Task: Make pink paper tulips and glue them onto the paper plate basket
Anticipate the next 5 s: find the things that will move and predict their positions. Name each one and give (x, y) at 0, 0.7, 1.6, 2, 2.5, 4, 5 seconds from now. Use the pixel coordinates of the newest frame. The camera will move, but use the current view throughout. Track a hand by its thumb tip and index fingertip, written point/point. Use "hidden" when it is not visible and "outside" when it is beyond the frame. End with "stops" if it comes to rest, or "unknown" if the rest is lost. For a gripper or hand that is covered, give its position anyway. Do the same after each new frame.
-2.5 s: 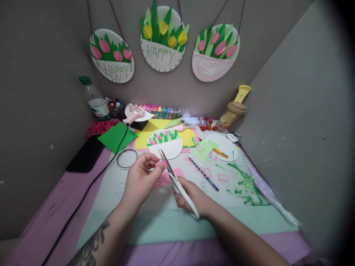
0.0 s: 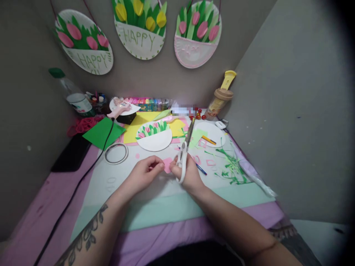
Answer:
white-handled scissors: (185, 149) (185, 150) (184, 149) (178, 152) (194, 147) (192, 150) (192, 150)
small pink paper petal: (168, 165) (165, 163) (166, 163) (166, 164) (154, 163) (144, 153) (145, 155)
left hand: (165, 165)/(165, 168) (160, 158)/(161, 161) (160, 161)/(162, 163) (166, 165)/(167, 165) (150, 162)/(154, 162) (139, 153)/(138, 158) (143, 155)/(143, 160)
right hand: (171, 166)/(176, 162) (169, 165)/(176, 161) (169, 166)/(178, 162) (166, 169)/(174, 163) (198, 155)/(201, 152) (149, 153)/(149, 151) (148, 155)/(144, 155)

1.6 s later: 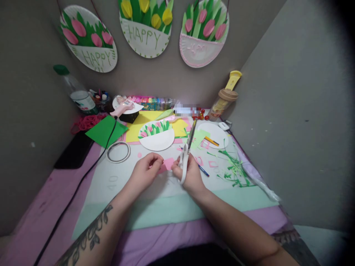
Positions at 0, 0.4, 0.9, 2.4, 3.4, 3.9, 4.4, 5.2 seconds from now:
white-handled scissors: (187, 150) (181, 153) (197, 148) (195, 151) stops
small pink paper petal: (168, 163) (169, 164) (157, 163) (146, 153) (147, 154) (148, 152) (150, 150) (150, 149)
left hand: (163, 161)/(164, 163) (169, 166)/(170, 165) (152, 162)/(156, 162) (141, 153)/(140, 158) (146, 155)/(145, 160) (147, 153)/(148, 151) stops
right hand: (172, 166)/(180, 162) (169, 169)/(177, 164) (200, 156)/(203, 153) (151, 153)/(152, 151) (150, 155)/(146, 154) (152, 151)/(150, 153) (152, 149)/(152, 151) (150, 149)/(153, 149)

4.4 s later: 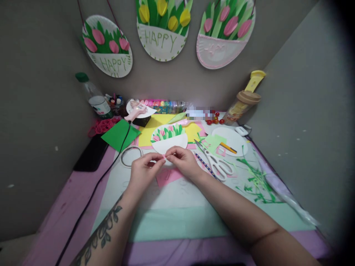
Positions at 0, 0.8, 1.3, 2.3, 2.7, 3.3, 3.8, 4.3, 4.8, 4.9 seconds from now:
left hand: (163, 160)/(163, 159) (163, 159)/(163, 160) (164, 159)/(163, 159) (163, 158)/(155, 159) (160, 154)/(147, 156) (167, 159)/(157, 159) (162, 159)/(163, 163) (156, 158)/(159, 163) stops
right hand: (167, 156)/(167, 158) (166, 157)/(168, 157) (167, 157)/(169, 157) (167, 157)/(175, 156) (169, 153)/(174, 149) (168, 154)/(169, 154) (166, 163)/(168, 154) (172, 163)/(165, 165) (168, 163)/(163, 167) (166, 164)/(161, 168)

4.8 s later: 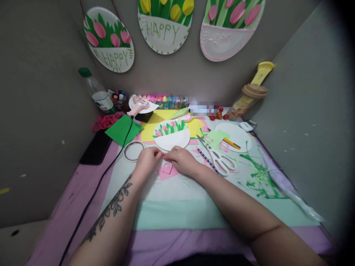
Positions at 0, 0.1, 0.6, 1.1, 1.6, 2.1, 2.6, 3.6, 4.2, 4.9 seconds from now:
rounded pink paper cutout: (167, 168) (167, 168) (167, 168) (167, 168) (167, 168) (167, 168) (167, 168) (167, 168) (167, 168) (173, 144)
left hand: (161, 154)/(162, 156) (161, 154)/(162, 156) (158, 152)/(159, 154) (159, 155)/(161, 157) (158, 154)/(158, 156) (159, 155)/(160, 157) (166, 155)/(164, 157) (158, 153)/(158, 157) (162, 155)/(161, 155) (175, 144)/(172, 142)
right hand: (170, 158)/(164, 161) (168, 159)/(163, 163) (166, 161)/(162, 163) (168, 161)/(162, 162) (176, 160)/(169, 164) (176, 159)/(171, 164) (169, 159)/(167, 155) (174, 153)/(174, 151) (175, 154)/(171, 153) (218, 163)/(221, 162)

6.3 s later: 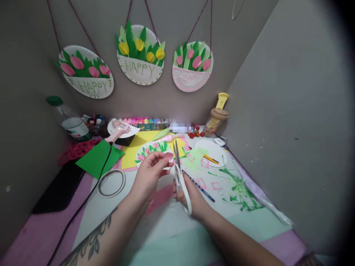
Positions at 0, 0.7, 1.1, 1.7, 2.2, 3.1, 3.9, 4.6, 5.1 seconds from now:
left hand: (171, 159)/(166, 158) (171, 163)/(168, 167) (172, 163)/(170, 166) (172, 161)/(170, 165) (171, 161)/(169, 166) (170, 160)/(168, 166) (170, 161)/(168, 167) (168, 159)/(166, 166) (166, 157)/(162, 165)
right hand: (172, 192)/(174, 183) (178, 196)/(174, 190) (181, 197)/(174, 190) (180, 199)/(172, 189) (181, 199)/(172, 191) (173, 198)/(173, 191) (175, 196)/(175, 190) (174, 198)/(176, 190) (179, 202)/(177, 193)

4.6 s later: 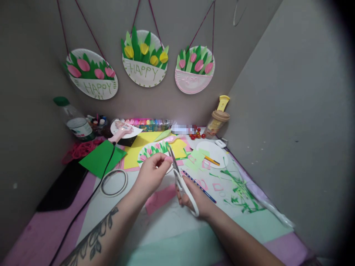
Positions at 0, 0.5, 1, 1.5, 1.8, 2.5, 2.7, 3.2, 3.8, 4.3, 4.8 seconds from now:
left hand: (171, 159)/(169, 165) (169, 157)/(166, 165) (171, 158)/(167, 165) (171, 159)/(167, 166) (168, 157)/(165, 164) (169, 157)/(166, 164) (170, 159)/(165, 166) (172, 158)/(166, 167) (172, 160)/(165, 169) (170, 161)/(163, 169) (169, 160)/(162, 168)
right hand: (176, 198)/(178, 190) (181, 201)/(179, 193) (181, 202)/(179, 191) (182, 202)/(180, 191) (183, 202)/(182, 193) (183, 203)/(182, 193) (183, 203)/(182, 192) (184, 202)/(183, 191) stops

